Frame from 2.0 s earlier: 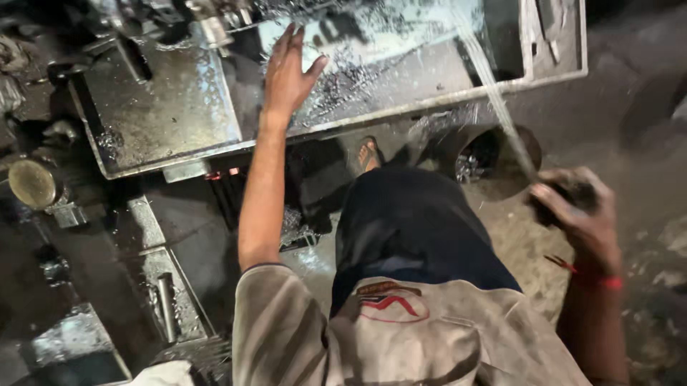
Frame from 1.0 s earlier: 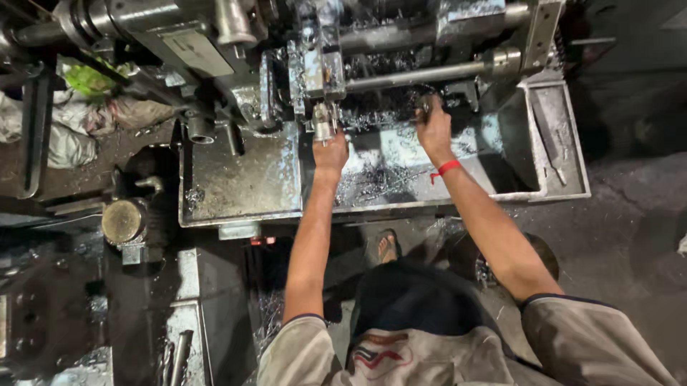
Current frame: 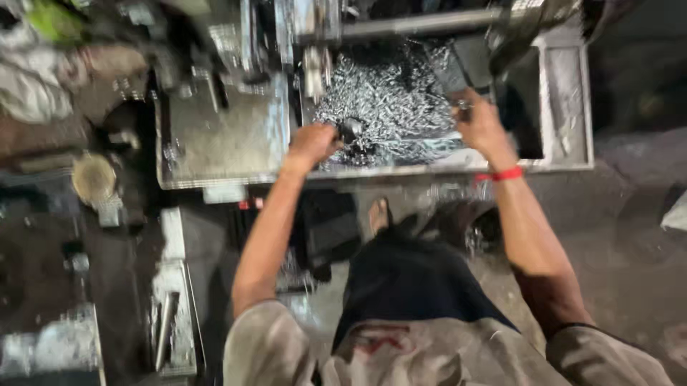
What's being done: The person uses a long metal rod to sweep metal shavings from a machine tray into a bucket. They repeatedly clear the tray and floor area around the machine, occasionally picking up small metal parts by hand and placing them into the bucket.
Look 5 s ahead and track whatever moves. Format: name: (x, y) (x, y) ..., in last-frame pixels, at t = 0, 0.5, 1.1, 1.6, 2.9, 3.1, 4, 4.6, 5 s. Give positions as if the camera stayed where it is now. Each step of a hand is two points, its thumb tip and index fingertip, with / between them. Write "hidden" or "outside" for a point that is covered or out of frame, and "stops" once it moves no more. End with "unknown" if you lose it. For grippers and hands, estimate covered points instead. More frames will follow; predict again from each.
long metal hook rod: (456, 70) (464, 108) (441, 140) (440, 141) (430, 170) (425, 156) (443, 172) (495, 178) (553, 264)
metal tray of shavings: (392, 105) (396, 113) (406, 120) stops
small cylindrical metal parts: hidden hidden (312, 138) (307, 157) (316, 160) (316, 162) (295, 147) (338, 155) (473, 193)
small cylindrical metal parts: hidden hidden hidden hidden (418, 121) (415, 109) (407, 96) (477, 84) (550, 163)
left hand: (342, 139)/(335, 133) (364, 151)/(349, 137) (319, 134)/(317, 126) (323, 150)/(312, 150) (316, 173)/(315, 148) (317, 174)/(316, 156) (278, 135)/(300, 134) (327, 134)/(340, 140) (467, 176)/(478, 179)
right hand: (452, 106)/(452, 91) (482, 153)/(482, 144) (459, 167)/(458, 162) (456, 162)/(453, 156) (441, 199)/(442, 193) (434, 186)/(436, 182) (463, 191)/(459, 198) (519, 269)/(514, 257) (565, 377)/(561, 357)

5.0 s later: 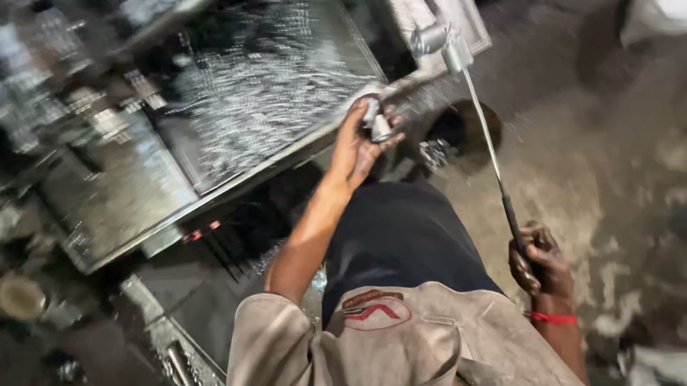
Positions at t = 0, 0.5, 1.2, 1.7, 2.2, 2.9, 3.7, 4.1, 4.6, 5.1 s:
long metal hook rod: (489, 148) (520, 202) (420, 107) (261, 144) (354, 96) (326, 94) (368, 85) (375, 91) (379, 88) (373, 100)
left hand: (360, 107)/(375, 102) (425, 142)/(418, 143) (375, 175)/(379, 172) (344, 160)/(351, 154) (355, 148)/(361, 147) (368, 137)/(374, 135) (382, 105)/(385, 106) (380, 113)/(383, 113) (381, 125)/(381, 124) (373, 137)/(376, 133)
right hand: (534, 250)/(526, 233) (537, 270)/(538, 260) (489, 163)/(482, 144) (342, 151)/(331, 133) (398, 115)/(392, 98) (393, 138)/(389, 135) (414, 133)/(414, 133) (420, 138)/(421, 139) (426, 140)/(427, 144) (422, 151)/(422, 152)

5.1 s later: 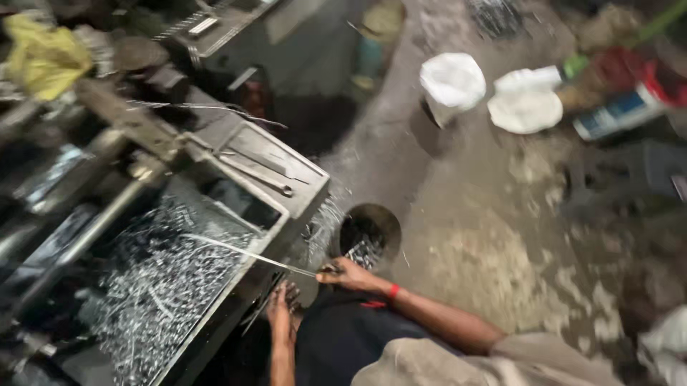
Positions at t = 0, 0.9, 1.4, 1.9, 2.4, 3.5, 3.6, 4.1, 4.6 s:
long metal hook rod: (263, 258) (234, 274) (212, 264) (216, 237) (284, 171) (281, 170) (283, 175) (258, 213) (256, 253)
left hand: (282, 284)/(286, 278) (274, 360)/(261, 370) (270, 355)/(257, 360) outside (255, 382)/outside (291, 384)/outside outside (270, 362)/(260, 367) (289, 373)/(280, 382)
right hand: (320, 279)/(324, 277) (303, 293)/(305, 291) (278, 274)/(273, 266) (251, 242)/(250, 229) (328, 167)/(337, 162) (325, 181)/(320, 171) (324, 179)/(321, 169) (324, 193)/(324, 184) (324, 219)/(308, 208)

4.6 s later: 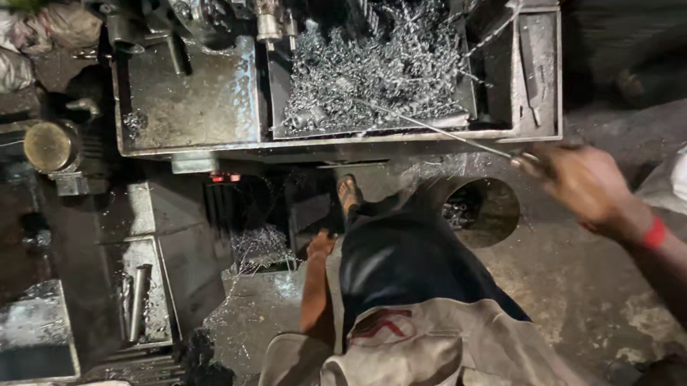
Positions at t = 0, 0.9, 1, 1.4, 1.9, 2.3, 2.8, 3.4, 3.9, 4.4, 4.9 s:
long metal hook rod: (451, 135) (526, 142) (524, 151) (436, 152) (412, 165) (396, 159) (394, 151) (349, 133) (345, 123) (350, 107) (361, 106)
small cylindrical metal parts: (346, 85) (346, 85) (346, 85) (346, 85) (346, 85) (342, 80) (350, 74) (325, 54) hidden hidden hidden
left hand: (343, 227)/(329, 224) (333, 238)/(317, 243) (331, 235)/(319, 235) (345, 211)/(337, 206) (304, 117)/(301, 113) (301, 124)/(305, 115) (300, 133)/(307, 102) (299, 129)/(307, 115) (314, 123)/(303, 114) (313, 120)/(309, 112) (318, 116)/(308, 109)
right hand: (543, 172)/(538, 148) (577, 168)/(572, 144) (576, 173)/(572, 148) (487, 191)/(487, 182) (442, 212)/(440, 202) (434, 210)/(427, 205) (432, 207)/(424, 204) (364, 167)/(364, 168) (356, 158)/(358, 155) (359, 131)/(361, 129) (370, 130)/(373, 126)

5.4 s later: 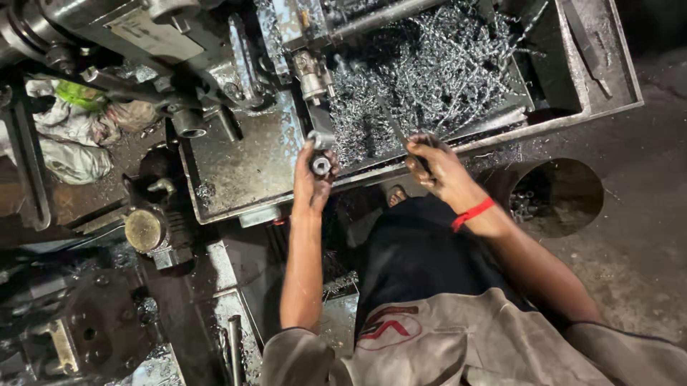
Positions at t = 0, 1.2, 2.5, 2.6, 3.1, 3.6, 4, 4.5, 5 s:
long metal hook rod: (397, 129) (436, 115) (634, 257) (674, 294) (635, 229) (654, 149) (424, 173) (490, 124) (503, 158)
metal tray of shavings: (421, 88) (421, 88) (421, 88) (421, 88) (421, 88) (421, 88) (421, 88) (425, 106) (417, 87)
small cylindrical metal parts: (322, 154) (321, 204) (489, 207) (527, 212) hidden hidden hidden hidden hidden
small cylindrical metal parts: hidden (354, 73) (572, 162) (609, 191) hidden hidden hidden hidden hidden
left hand: (309, 143)/(320, 142) (293, 198)/(313, 198) (473, 183)/(497, 174) (518, 183)/(534, 180) (469, 219)/(460, 214) (430, 243)/(430, 240) (423, 232)/(422, 227) (414, 236)/(414, 232) (415, 213)/(414, 210)
right hand: (414, 145)/(415, 146) (479, 143)/(478, 136) outside outside (653, 258)/(647, 255) outside (462, 212)/(459, 185) (547, 165)/(542, 149) (586, 221)/(570, 181)

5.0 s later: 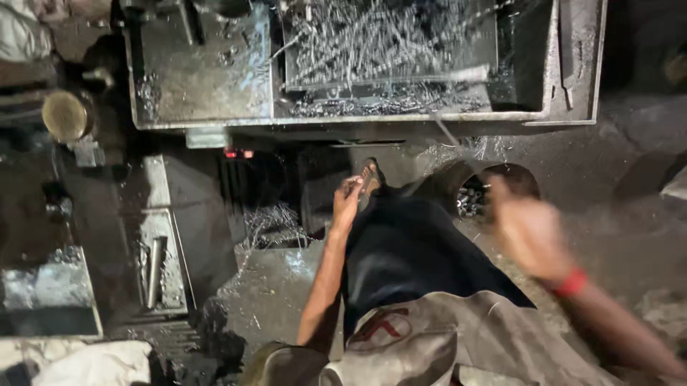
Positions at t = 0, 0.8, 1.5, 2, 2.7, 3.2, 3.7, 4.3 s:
long metal hook rod: (451, 137) (502, 134) (570, 240) (621, 290) (660, 147) (620, 57) (569, 122) (526, 142)
metal tray of shavings: (389, 39) outside stops
left hand: (362, 175)/(363, 172) (390, 180)/(390, 177) outside outside (647, 28)/outside (440, 191)/(430, 172) (561, 54)/(495, 18) (567, 26)/outside
right hand: (501, 212)/(500, 172) (537, 192)/(534, 176) (547, 284)/(544, 278) (586, 319)/(590, 318) (647, 214)/(640, 209) (620, 67)/(616, 67) (571, 180)/(564, 175) (529, 187)/(524, 184)

